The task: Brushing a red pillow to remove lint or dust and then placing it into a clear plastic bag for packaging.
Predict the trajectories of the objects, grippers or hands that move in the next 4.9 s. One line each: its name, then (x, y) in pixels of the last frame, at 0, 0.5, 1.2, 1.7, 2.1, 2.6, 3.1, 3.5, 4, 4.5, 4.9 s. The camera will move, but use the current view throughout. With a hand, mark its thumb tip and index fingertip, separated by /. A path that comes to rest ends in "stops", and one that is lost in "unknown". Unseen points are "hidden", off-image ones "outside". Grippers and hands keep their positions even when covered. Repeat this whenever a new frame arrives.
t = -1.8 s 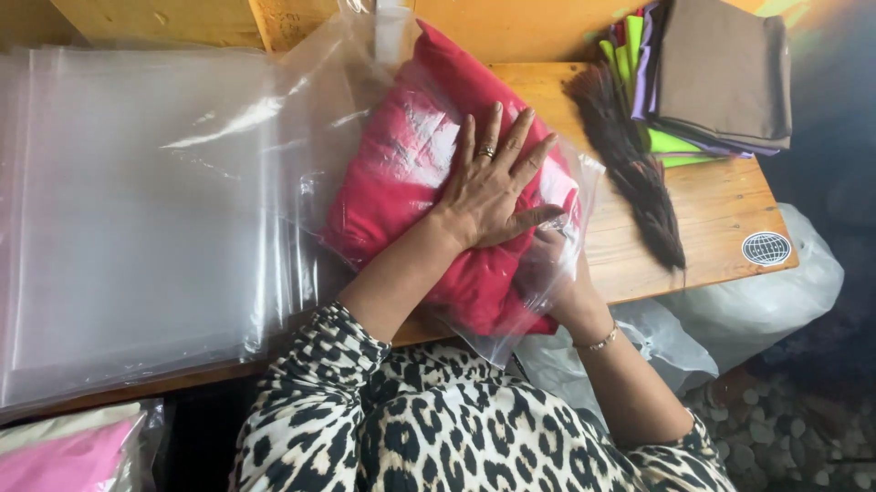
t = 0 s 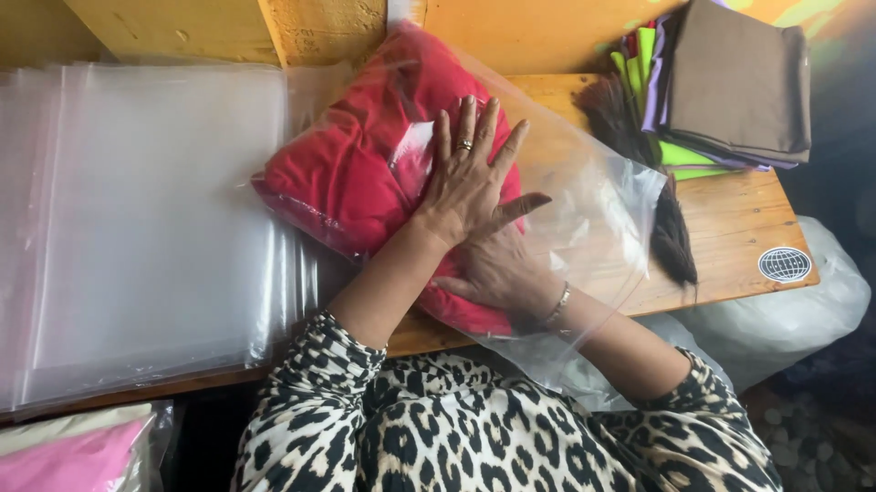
red pillow: (404, 178) (439, 187) (447, 187) (453, 175) (456, 199) (443, 214) stops
clear plastic zip bag: (458, 212) (460, 201) (468, 198) (472, 187) (476, 203) (464, 216) (456, 207) (456, 208) (457, 210) (461, 209) (464, 208)
left hand: (547, 207)/(526, 123) (548, 198)/(517, 126) (526, 137)/(507, 80) (518, 122)/(485, 80) (470, 110)/(447, 82) (488, 162)/(453, 103) (488, 163)/(463, 87) (491, 165)/(482, 111) (495, 164)/(469, 114) (501, 178)/(478, 115) (497, 157)/(469, 110)
right hand: (433, 276)/(438, 217) (546, 203)/(566, 154) (515, 230)/(518, 183) (512, 206)/(524, 140) (563, 204)/(562, 162) (573, 240)/(563, 225) (492, 190)/(478, 160) (493, 130)/(485, 136) (516, 126)/(514, 121) (555, 125)/(545, 110) (671, 200)/(600, 217)

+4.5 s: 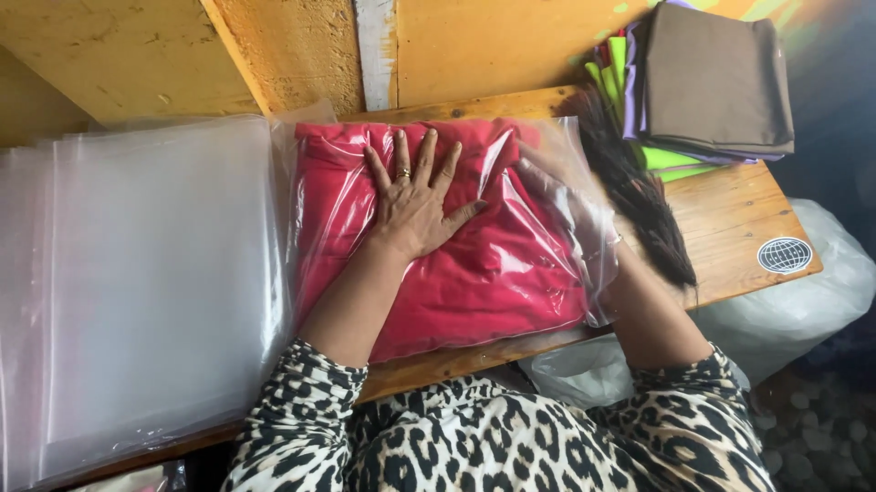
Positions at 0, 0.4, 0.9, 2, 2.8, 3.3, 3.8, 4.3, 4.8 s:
red pillow: (431, 239) (430, 238) (440, 268) (432, 255) (429, 257) stops
clear plastic zip bag: (446, 238) (449, 236) (454, 269) (450, 255) (445, 255) stops
left hand: (482, 204)/(455, 144) (475, 186)/(445, 141) (480, 236)/(456, 172) (547, 221)/(535, 159) (535, 229)/(516, 163) stops
right hand: (528, 151)/(518, 134) (651, 211)/(585, 232) (623, 305)/(630, 287) (533, 174)/(519, 156) (558, 160)/(549, 151) (581, 195)/(561, 199) (598, 325)/(591, 327) (601, 327)/(592, 314) (615, 238)/(593, 231)

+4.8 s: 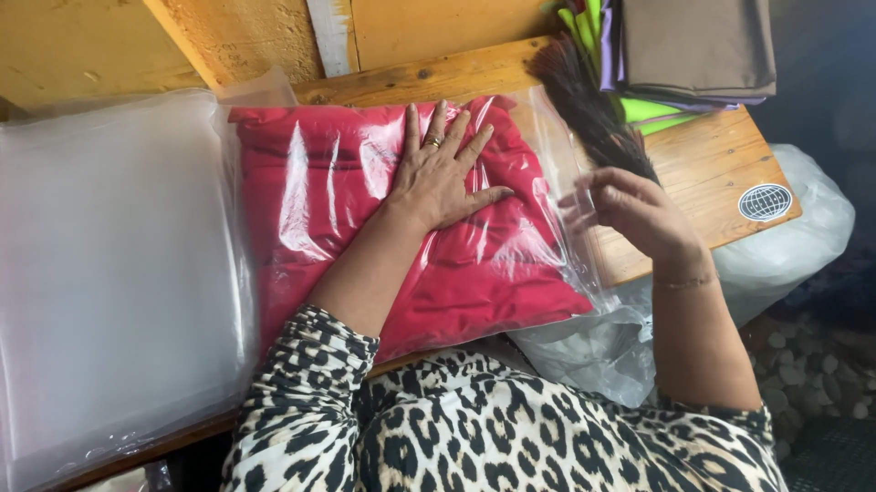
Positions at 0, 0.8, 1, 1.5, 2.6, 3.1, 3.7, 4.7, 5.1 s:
red pillow: (400, 230) (404, 228) (413, 220) (416, 229) (412, 220) (411, 223) stops
clear plastic zip bag: (418, 227) (419, 226) (434, 216) (430, 227) (424, 218) (424, 220) stops
left hand: (514, 195)/(492, 125) (514, 180)/(494, 106) (514, 123)/(487, 57) (454, 134)/(409, 78) (414, 164)/(393, 117) (415, 165)/(394, 117) (370, 150)/(340, 109) (378, 165)/(346, 123) (376, 159)/(344, 117)
right hand: (595, 198)/(572, 192) (576, 258)/(568, 247) (616, 231)/(613, 231) (480, 167)/(508, 91) (424, 146)/(448, 99) (425, 153)/(450, 105) (385, 174)/(395, 118) (385, 191)/(396, 137) (384, 180)/(393, 126)

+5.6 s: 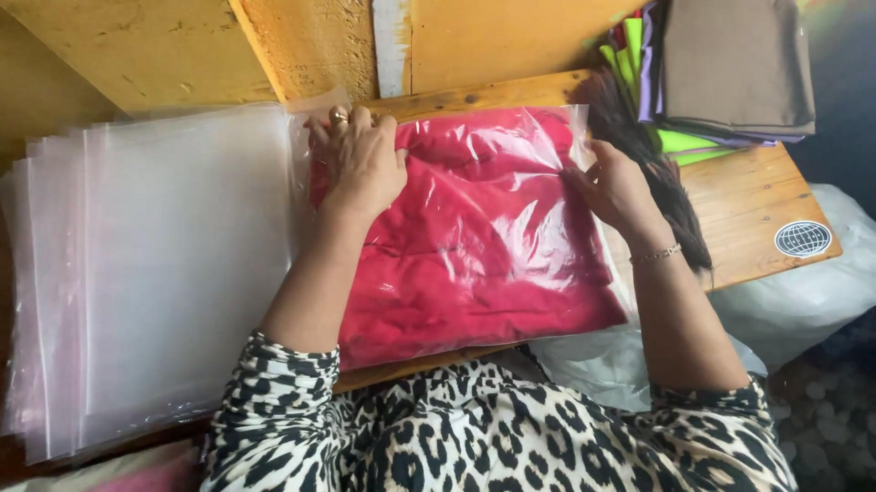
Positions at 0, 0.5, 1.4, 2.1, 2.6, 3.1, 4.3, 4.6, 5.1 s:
red pillow: (463, 235) (396, 234) (404, 245) (397, 247) (396, 249) (390, 241) (393, 238) stops
clear plastic zip bag: (469, 234) (407, 232) (415, 245) (407, 246) (405, 248) (402, 240) stops
left hand: (404, 155)/(386, 129) (310, 136)/(322, 118) (525, 161)/(514, 119) (517, 179)/(505, 125) (523, 188)/(499, 134) (528, 185)/(503, 138) (527, 182)/(504, 131) stops
right hand: (565, 170)/(590, 138) (563, 163)/(557, 160) (556, 214)/(537, 191) (517, 145)/(513, 141) (514, 131)/(503, 138) (574, 271)/(555, 269) (587, 307)/(581, 311) (590, 302)/(580, 300) (579, 315)/(578, 317)

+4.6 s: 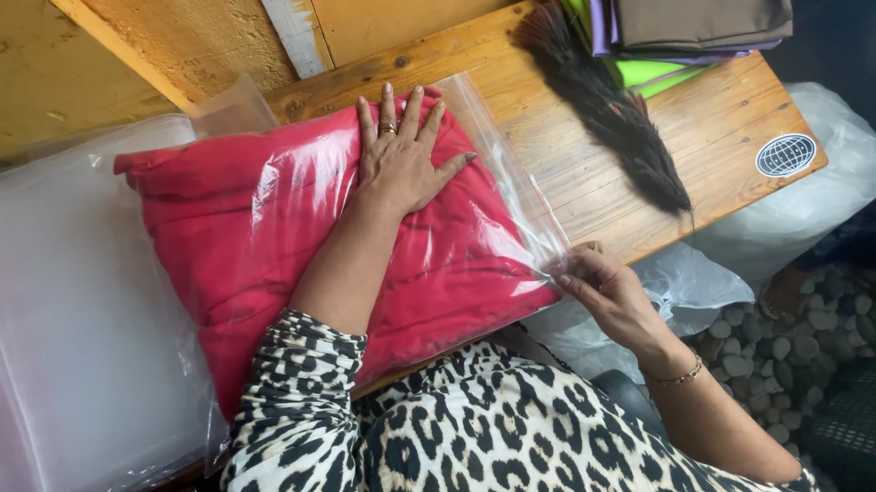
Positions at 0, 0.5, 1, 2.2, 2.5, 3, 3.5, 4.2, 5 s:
left hand: (473, 154)/(442, 98) (474, 155)/(441, 97) (474, 159)/(441, 100) (443, 143)/(428, 96) (371, 80)/(381, 60) (331, 151)/(305, 101) (332, 159)/(308, 115) (337, 137)/(289, 77) (450, 89)/(436, 99)
right hand: (560, 278)/(550, 276) (546, 301)/(546, 302) (486, 266)/(495, 190) (424, 221)/(438, 142) (397, 216)/(410, 151) (396, 218)/(411, 153) (391, 218)/(408, 154) (400, 215)/(416, 140) (391, 243)/(398, 178)

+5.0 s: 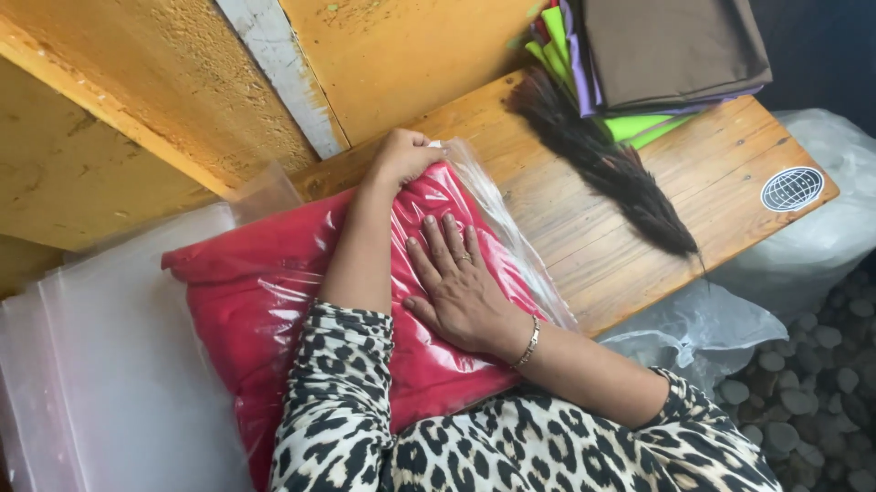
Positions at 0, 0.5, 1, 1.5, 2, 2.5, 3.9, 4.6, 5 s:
left hand: (451, 154)/(440, 162) (446, 135)/(441, 157) (449, 151)/(447, 153) (460, 154)/(463, 144) (471, 170)/(472, 159) (473, 172)/(473, 163) (465, 148)/(468, 138) stops
right hand: (402, 302)/(406, 241) (479, 173)/(495, 162) (469, 187)/(484, 191) (469, 183)/(485, 152) (468, 154)/(472, 152) (472, 156)/(476, 157) (470, 166)/(473, 162) stops

